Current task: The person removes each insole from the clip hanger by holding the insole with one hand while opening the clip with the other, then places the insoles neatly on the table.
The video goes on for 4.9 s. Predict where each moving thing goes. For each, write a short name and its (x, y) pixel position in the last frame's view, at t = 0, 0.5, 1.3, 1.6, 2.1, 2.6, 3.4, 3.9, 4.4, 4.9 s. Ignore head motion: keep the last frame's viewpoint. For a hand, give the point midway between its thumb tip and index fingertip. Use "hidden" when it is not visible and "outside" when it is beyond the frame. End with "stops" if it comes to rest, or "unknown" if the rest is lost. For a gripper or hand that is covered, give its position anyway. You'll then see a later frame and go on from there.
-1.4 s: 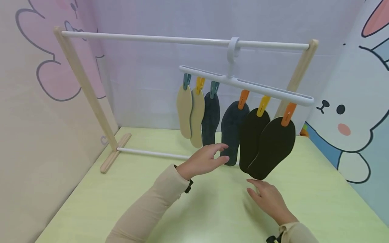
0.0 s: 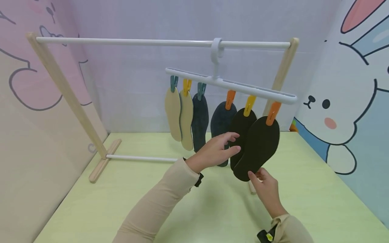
black insole: (259, 147) (252, 152) (245, 157) (244, 157) (245, 156) (245, 159) (239, 161) (236, 163) (234, 163) (231, 162)
white clip hanger: (219, 82) (219, 82) (219, 82) (219, 82) (219, 82) (219, 82) (215, 83) (214, 83) (209, 83) (195, 81)
left hand: (239, 142) (245, 131) (249, 123) (250, 122) (254, 126) (253, 128) (256, 126) (255, 120) (251, 119) (240, 115)
right hand: (250, 173) (242, 176) (233, 182) (232, 183) (233, 180) (246, 158) (240, 159) (237, 162) (235, 162) (233, 160)

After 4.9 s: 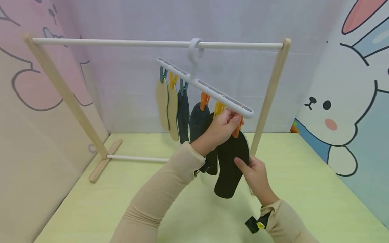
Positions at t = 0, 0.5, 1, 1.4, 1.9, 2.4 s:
black insole: (232, 163) (224, 162) (218, 162) (221, 162) (225, 164) (225, 165)
white clip hanger: (196, 82) (183, 82) (174, 82) (178, 82) (185, 82) (184, 82)
left hand: (241, 116) (231, 113) (226, 116) (230, 115) (234, 119) (234, 120)
right hand: (234, 161) (225, 157) (219, 157) (222, 156) (227, 158) (227, 160)

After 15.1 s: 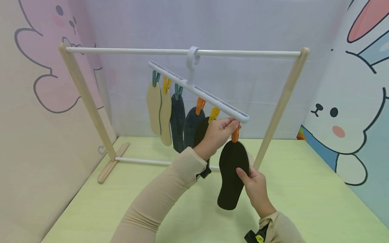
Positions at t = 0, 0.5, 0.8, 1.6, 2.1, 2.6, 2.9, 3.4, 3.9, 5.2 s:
black insole: (233, 174) (234, 175) (234, 175) (235, 179) (237, 184) (240, 188) (242, 191) (246, 195) (249, 198) (263, 205)
right hand: (235, 169) (235, 170) (236, 169) (238, 170) (239, 172) (241, 175) (244, 178) (247, 182) (249, 183) (263, 190)

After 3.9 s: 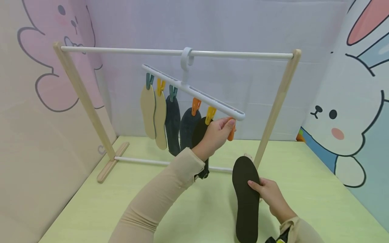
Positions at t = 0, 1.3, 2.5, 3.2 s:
black insole: (247, 198) (261, 206) (274, 211) (282, 214)
right hand: (247, 184) (261, 191) (277, 196) (285, 201)

